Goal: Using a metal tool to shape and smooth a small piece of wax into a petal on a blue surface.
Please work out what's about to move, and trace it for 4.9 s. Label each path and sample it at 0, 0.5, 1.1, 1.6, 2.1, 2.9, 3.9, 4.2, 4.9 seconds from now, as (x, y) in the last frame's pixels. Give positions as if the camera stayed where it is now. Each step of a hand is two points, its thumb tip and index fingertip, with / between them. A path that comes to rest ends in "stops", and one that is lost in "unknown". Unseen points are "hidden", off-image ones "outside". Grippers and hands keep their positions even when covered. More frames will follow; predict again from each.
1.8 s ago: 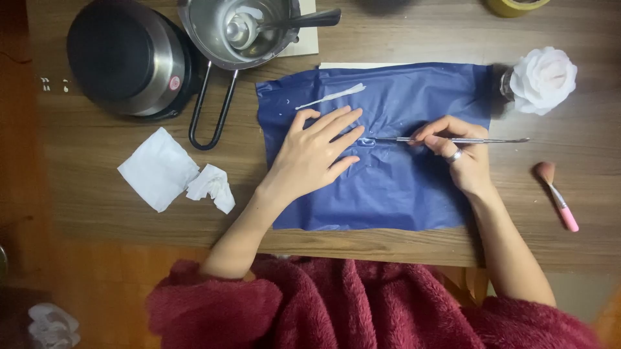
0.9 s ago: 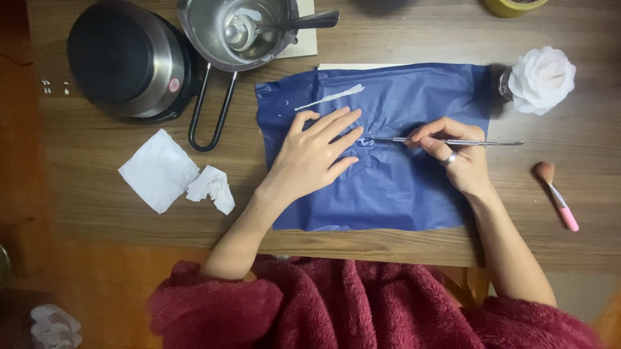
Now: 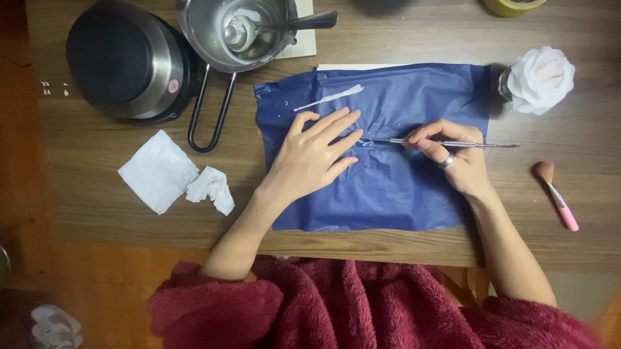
metal sculpting tool: (439, 143) (436, 145) (437, 145) (438, 145) (440, 145) (439, 154) (464, 129) (484, 128) (469, 141)
left hand: (357, 158)/(363, 133) (357, 157)/(363, 134) (357, 156)/(364, 133) (356, 157)/(363, 134) (355, 155)/(362, 136) (371, 164)/(369, 154) (293, 104)/(304, 112) outside/(204, 8) (317, 100)/(319, 110)
right hand: (415, 140)/(410, 139) (412, 142)/(407, 141) (413, 144)/(407, 143) (413, 144)/(408, 143) (413, 143)/(409, 144) (421, 155)/(415, 153) (482, 129)/(457, 123) (480, 120)/(459, 132) (446, 132)/(435, 142)

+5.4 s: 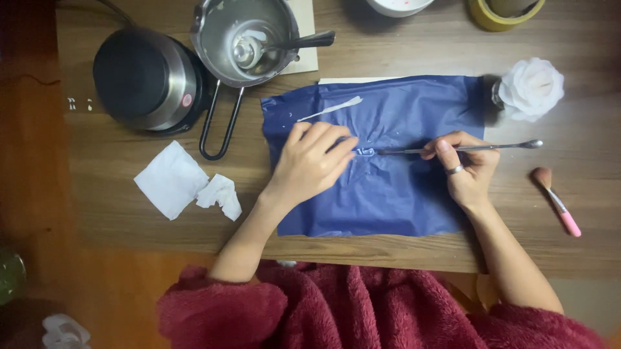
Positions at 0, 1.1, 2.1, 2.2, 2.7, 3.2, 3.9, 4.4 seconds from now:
left hand: (353, 151)/(353, 143) (357, 163)/(368, 133) stops

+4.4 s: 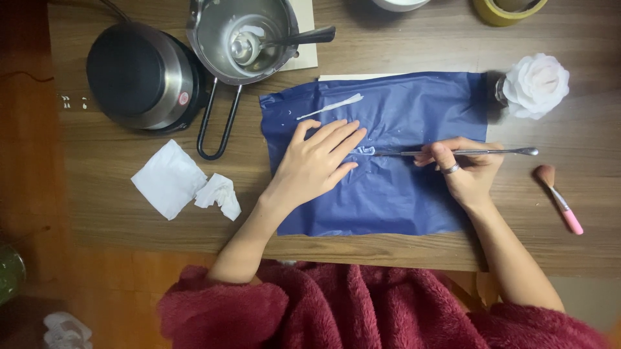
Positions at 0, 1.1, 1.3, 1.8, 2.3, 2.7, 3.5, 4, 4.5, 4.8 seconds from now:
metal sculpting tool: (454, 152) (447, 203) (432, 205) (423, 208) (415, 212) (410, 214) (404, 215) (409, 214) (402, 215) (400, 214)
right hand: (429, 142)/(425, 153) (417, 189)/(420, 187) (410, 193)/(406, 183) (405, 193)/(401, 190) (398, 194)/(399, 197) (395, 205)/(395, 197) (390, 205)/(388, 198) (395, 202)/(392, 195) (388, 207)/(386, 196) (387, 209)/(383, 195)

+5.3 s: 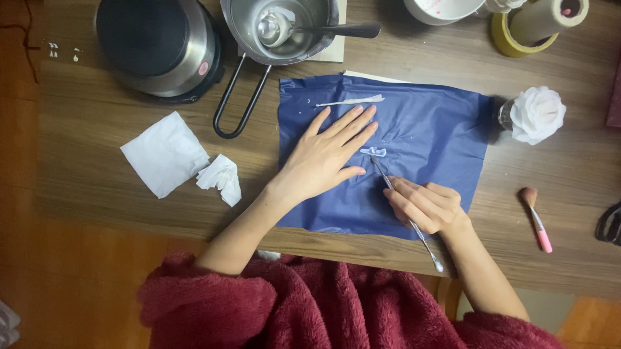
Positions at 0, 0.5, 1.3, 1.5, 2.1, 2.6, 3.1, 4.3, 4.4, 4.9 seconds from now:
metal sculpting tool: (407, 213) (404, 211) (399, 210) (397, 209) (400, 211) (406, 215) (431, 210) (458, 151) stops
right hand: (394, 197)/(389, 194) (390, 195)/(385, 192) (388, 194)/(381, 191) (385, 193)/(378, 190) (389, 195)/(383, 191) (396, 198)/(390, 193) (425, 198)/(417, 179) (459, 142)/(451, 144) (457, 143)/(449, 146) (453, 143)/(447, 147)

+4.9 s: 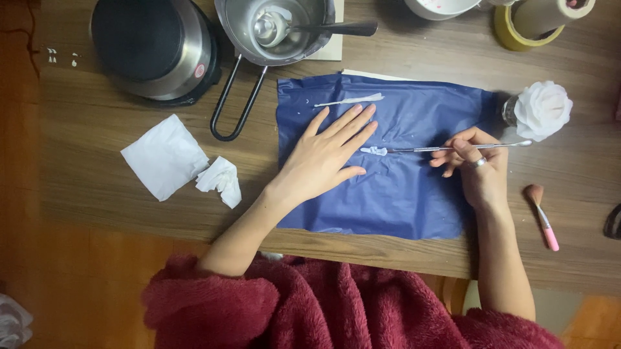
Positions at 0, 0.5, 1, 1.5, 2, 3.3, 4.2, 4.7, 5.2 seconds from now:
metal sculpting tool: (457, 147) (454, 148) (460, 149) (463, 158) (457, 169) (443, 173) (503, 169) (499, 171) (498, 169)
left hand: (362, 171)/(376, 124) (362, 171)/(377, 122) (364, 170)/(376, 123) (382, 162)/(381, 149) (388, 161)/(381, 166) (386, 148)/(389, 158) (289, 57)/(305, 68) outside/(269, 11) (287, 7)/(266, 30)
right hand: (456, 140)/(449, 144) (451, 138)/(443, 144) (458, 142)/(453, 149) (471, 153)/(463, 157) (462, 170)/(453, 169) (449, 172)/(436, 169) (513, 169)/(498, 166) (510, 169)/(494, 168) (505, 169)/(491, 167)

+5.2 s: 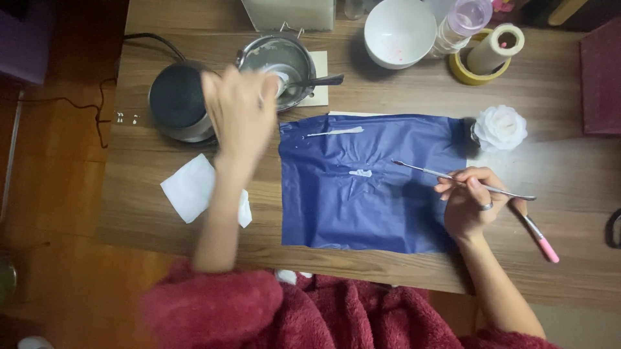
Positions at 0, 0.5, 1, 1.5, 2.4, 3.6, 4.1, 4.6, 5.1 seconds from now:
metal sculpting tool: (464, 181) (449, 174) (434, 173) (434, 174) (429, 175) stops
left hand: (272, 73)/(262, 89) (354, 164)/(351, 166) (358, 179)/(360, 162) (357, 177)/(359, 166) stops
right hand: (468, 181)/(458, 180) (451, 165)/(439, 173) (433, 165)/(424, 173) (433, 166)/(423, 174) (425, 165)/(415, 174) (424, 166)/(414, 173) (429, 165)/(419, 174) (424, 165)/(413, 172) (423, 165)/(412, 173)

